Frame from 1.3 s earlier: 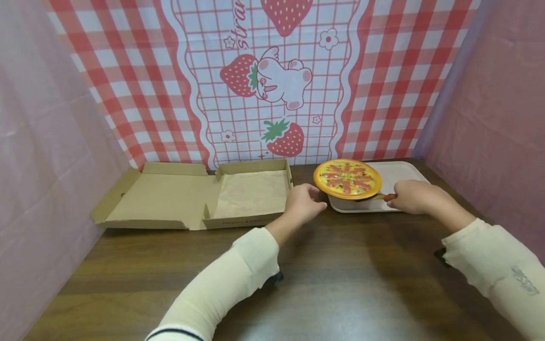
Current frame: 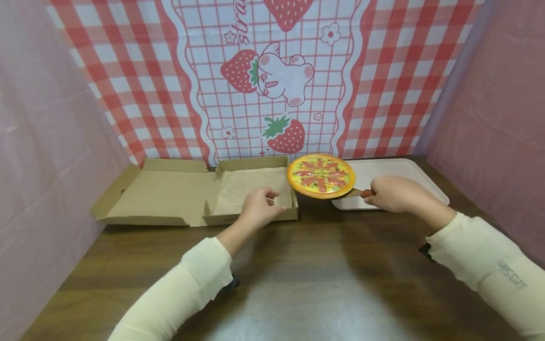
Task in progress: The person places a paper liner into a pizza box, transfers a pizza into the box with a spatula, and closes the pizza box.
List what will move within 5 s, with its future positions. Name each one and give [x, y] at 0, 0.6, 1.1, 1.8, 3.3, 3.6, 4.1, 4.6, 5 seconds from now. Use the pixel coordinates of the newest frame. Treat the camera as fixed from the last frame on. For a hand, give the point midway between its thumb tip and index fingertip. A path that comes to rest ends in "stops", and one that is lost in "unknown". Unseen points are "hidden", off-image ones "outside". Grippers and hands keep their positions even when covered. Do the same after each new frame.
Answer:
round toy pizza: [321, 176] [312, 177] [307, 177] [301, 179] [287, 184] [285, 184] [281, 184] [274, 184] [269, 186]
metal spatula with wooden handle: [350, 193] [342, 194] [337, 194] [331, 195] [318, 198] [316, 197] [311, 198] [305, 197] [298, 198]
left hand: [288, 201] [277, 207] [268, 209] [246, 212] [216, 207] stops
right hand: [374, 202] [365, 201] [360, 201] [354, 202] [341, 202] [339, 202] [334, 201] [326, 203] [320, 203]

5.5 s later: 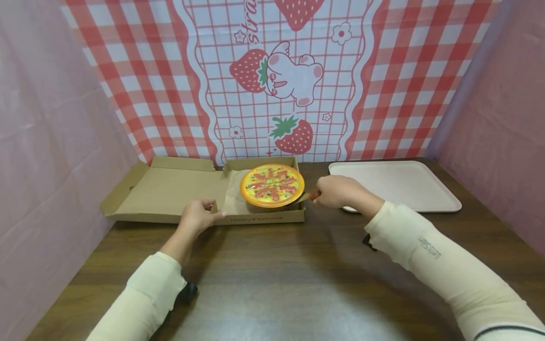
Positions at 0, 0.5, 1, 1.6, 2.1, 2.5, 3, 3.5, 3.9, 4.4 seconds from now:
round toy pizza: [272, 186] [269, 187] [266, 187] [263, 188] [262, 187] [261, 186] [259, 183] stops
metal spatula with wooden handle: [301, 198] [296, 198] [294, 197] [289, 197] [286, 193] [286, 190] hidden hidden hidden [286, 184]
right hand: [322, 202] [318, 200] [314, 199] [307, 199] [300, 192] [296, 187] [295, 181] [295, 174] [295, 172] [304, 176]

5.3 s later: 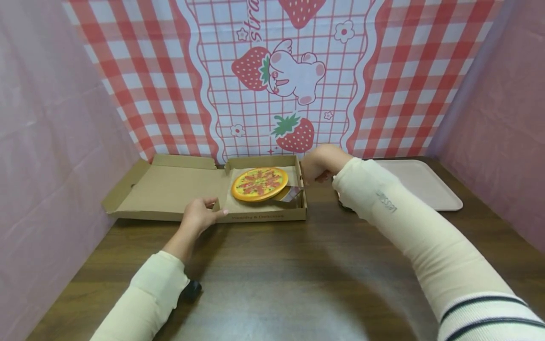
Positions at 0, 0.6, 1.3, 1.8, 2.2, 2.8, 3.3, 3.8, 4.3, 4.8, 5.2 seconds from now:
metal spatula with wooden handle: [295, 190] [297, 193] [306, 193] [313, 190] [317, 192] [315, 192] [313, 196] [317, 198] [327, 199] [334, 200] [342, 199]
right hand: [319, 179] [321, 178] [330, 173] [340, 172] [347, 179] [352, 188] [351, 199] [354, 205] [364, 208] [371, 211] [380, 211]

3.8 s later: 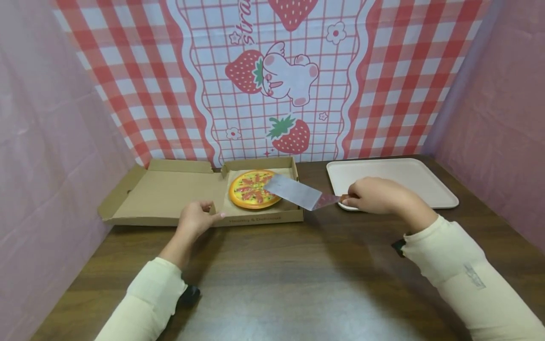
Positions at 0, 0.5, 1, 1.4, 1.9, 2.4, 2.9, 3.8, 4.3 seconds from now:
metal spatula with wooden handle: [313, 199] [323, 199] [329, 201] [338, 199] [348, 198] [361, 197] [372, 196] [388, 196] [398, 195]
left hand: [224, 207] [228, 206] [242, 211] [251, 217] [258, 220] [260, 220] [264, 222] [252, 217] [234, 207]
right hand: [350, 204] [360, 208] [367, 210] [376, 210] [388, 211] [399, 211] [409, 211] [425, 212] [436, 212]

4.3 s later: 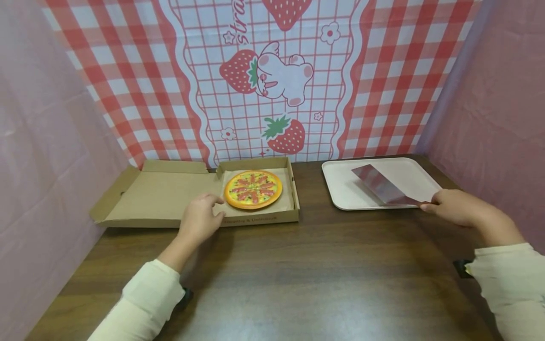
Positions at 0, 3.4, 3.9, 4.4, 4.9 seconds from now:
metal spatula with wooden handle: [393, 194] hidden hidden [434, 191] [434, 191]

